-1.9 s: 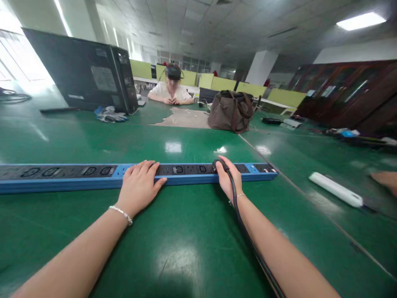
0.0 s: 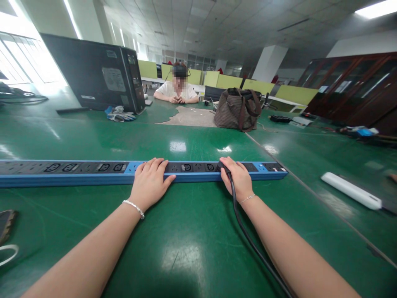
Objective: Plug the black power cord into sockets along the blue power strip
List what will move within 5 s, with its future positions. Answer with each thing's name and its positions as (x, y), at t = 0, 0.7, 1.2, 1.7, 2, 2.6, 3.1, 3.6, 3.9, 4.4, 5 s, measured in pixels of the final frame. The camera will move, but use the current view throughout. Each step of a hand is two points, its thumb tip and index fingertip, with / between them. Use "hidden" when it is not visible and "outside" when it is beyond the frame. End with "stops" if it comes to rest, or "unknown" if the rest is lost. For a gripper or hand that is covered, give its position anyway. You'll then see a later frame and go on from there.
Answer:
black power cord with plug: (238, 218) (238, 217) (241, 214) (188, 218) (184, 219) (177, 221) (176, 223) (175, 223) (175, 222) (169, 219) (93, 235)
left hand: (173, 174)/(169, 161) (174, 174)/(169, 161) (173, 174)/(169, 161) (174, 174)/(167, 161) (174, 175)/(168, 162) (171, 174)/(171, 157) (178, 173)/(180, 161) (177, 172)/(179, 163) (174, 169)/(180, 161) (164, 158)/(166, 147) (125, 164)/(125, 155)
right hand: (222, 169)/(218, 160) (222, 170)/(219, 158) (219, 163)/(219, 155) (176, 166)/(175, 158) (175, 164)/(174, 157) (176, 175)/(172, 158) (200, 176)/(197, 165) (199, 176)/(195, 165) (195, 176)/(193, 165) stops

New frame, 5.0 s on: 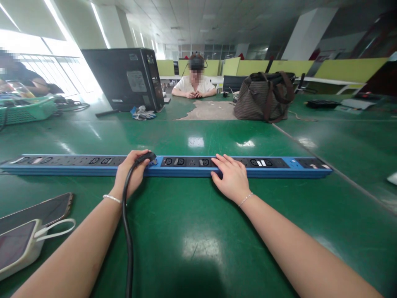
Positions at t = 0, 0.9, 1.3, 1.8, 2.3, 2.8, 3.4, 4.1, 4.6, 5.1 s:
black power cord with plug: (125, 219) (134, 221) (136, 223) (136, 221) (137, 216) (139, 217) (94, 220) (93, 221) (93, 222) (98, 224)
left hand: (148, 159)/(148, 151) (154, 164)/(156, 156) (156, 167)/(156, 159) (156, 167)/(156, 160) (157, 166)/(157, 158) (156, 165)/(158, 157) (112, 154)/(109, 150) unknown

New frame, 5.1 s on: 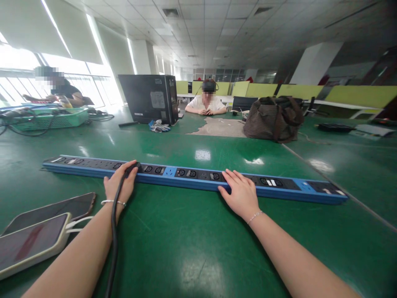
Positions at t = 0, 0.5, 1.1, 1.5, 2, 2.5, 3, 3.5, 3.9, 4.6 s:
black power cord with plug: (112, 226) (116, 228) (116, 223) (122, 219) (146, 223) (147, 225) (150, 228) (151, 229) (155, 230) (158, 234)

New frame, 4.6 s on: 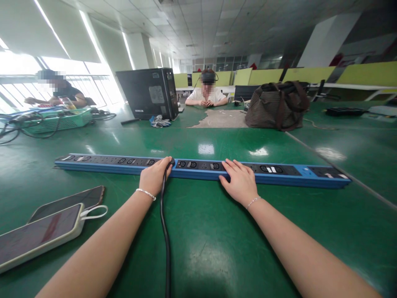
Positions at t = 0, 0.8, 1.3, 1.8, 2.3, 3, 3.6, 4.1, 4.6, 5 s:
black power cord with plug: (163, 221) (185, 216) (195, 218) (194, 217) (197, 220) (196, 221) (199, 214) (200, 209) (202, 204) (202, 208)
left hand: (171, 166)/(170, 160) (200, 163)/(197, 156) (207, 164)/(204, 158) (204, 165)/(201, 159) (204, 167)/(203, 161) (201, 168)/(203, 163) (196, 173)/(193, 157) (196, 173)/(192, 161) stops

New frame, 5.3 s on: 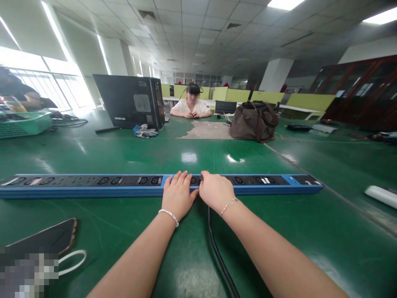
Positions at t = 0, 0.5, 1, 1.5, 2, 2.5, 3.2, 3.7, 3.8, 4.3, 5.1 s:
black power cord with plug: (211, 233) (214, 227) (213, 228) (213, 231) (274, 231) (272, 232) (272, 239) (269, 237) (269, 238) (295, 233) (316, 242)
right hand: (204, 181)/(203, 180) (204, 182)/(202, 180) (204, 179)/(201, 174) (205, 179)/(201, 172) (257, 173)/(250, 168) (252, 178)/(247, 174) (251, 181)/(245, 173) (250, 181)/(242, 173) (250, 184)/(244, 171) (276, 162)/(270, 153) (284, 174)/(288, 178)

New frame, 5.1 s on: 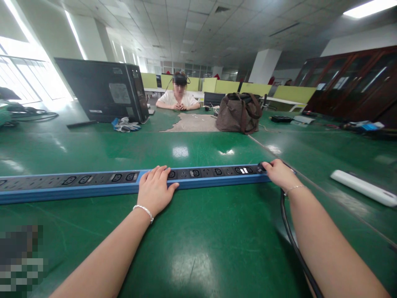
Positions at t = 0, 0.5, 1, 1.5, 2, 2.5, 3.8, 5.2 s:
black power cord with plug: (286, 223) (296, 223) (298, 227) (304, 229) (288, 227) (284, 224) (289, 228) (304, 231)
right hand: (262, 163)/(266, 167) (261, 162)/(266, 167) (258, 164)/(264, 170) (257, 166)/(263, 172) (258, 166)/(263, 173) (259, 167)/(267, 176) (262, 166)/(269, 175) (273, 164)/(276, 172)

